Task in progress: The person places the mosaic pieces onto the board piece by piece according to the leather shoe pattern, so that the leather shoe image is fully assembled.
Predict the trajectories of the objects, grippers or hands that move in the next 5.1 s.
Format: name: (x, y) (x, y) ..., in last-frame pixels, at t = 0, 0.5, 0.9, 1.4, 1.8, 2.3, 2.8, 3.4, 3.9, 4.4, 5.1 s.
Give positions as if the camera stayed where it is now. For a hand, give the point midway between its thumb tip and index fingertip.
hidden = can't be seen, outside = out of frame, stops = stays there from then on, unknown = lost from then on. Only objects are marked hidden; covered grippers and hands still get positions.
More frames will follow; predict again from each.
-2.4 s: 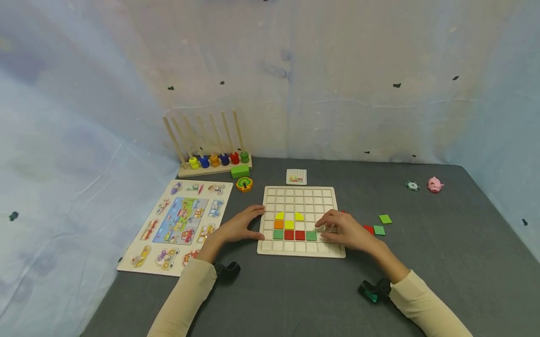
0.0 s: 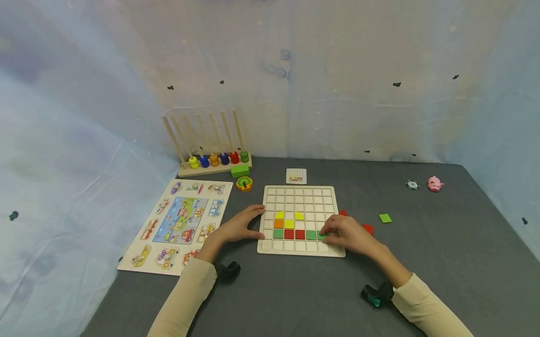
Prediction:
lime green square tile: (386, 218) (386, 218) (386, 218) (386, 218) (386, 218) (386, 218) (375, 217) (315, 218) (300, 224) stops
right hand: (319, 240) (321, 238) (339, 222) (357, 224) (363, 226) (380, 218) (371, 218) (313, 221) (298, 230) stops

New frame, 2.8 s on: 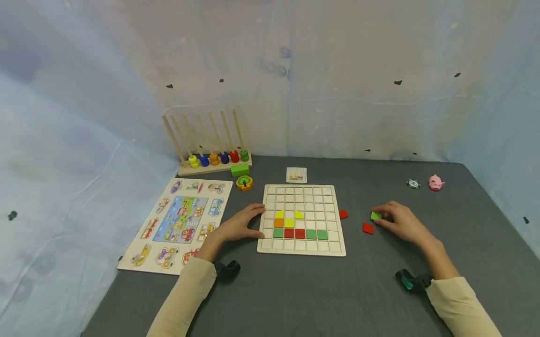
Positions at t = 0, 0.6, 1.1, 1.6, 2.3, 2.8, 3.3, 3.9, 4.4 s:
lime green square tile: (375, 216) (315, 218) (300, 224) stops
red square tile: (368, 228) (368, 228) (368, 228) (368, 228) (368, 228) (368, 228) (368, 228) (368, 228) (352, 222)
right hand: (371, 217) (313, 220) (298, 230) (296, 228) (299, 227) (330, 215) (350, 216) (362, 229) (348, 225)

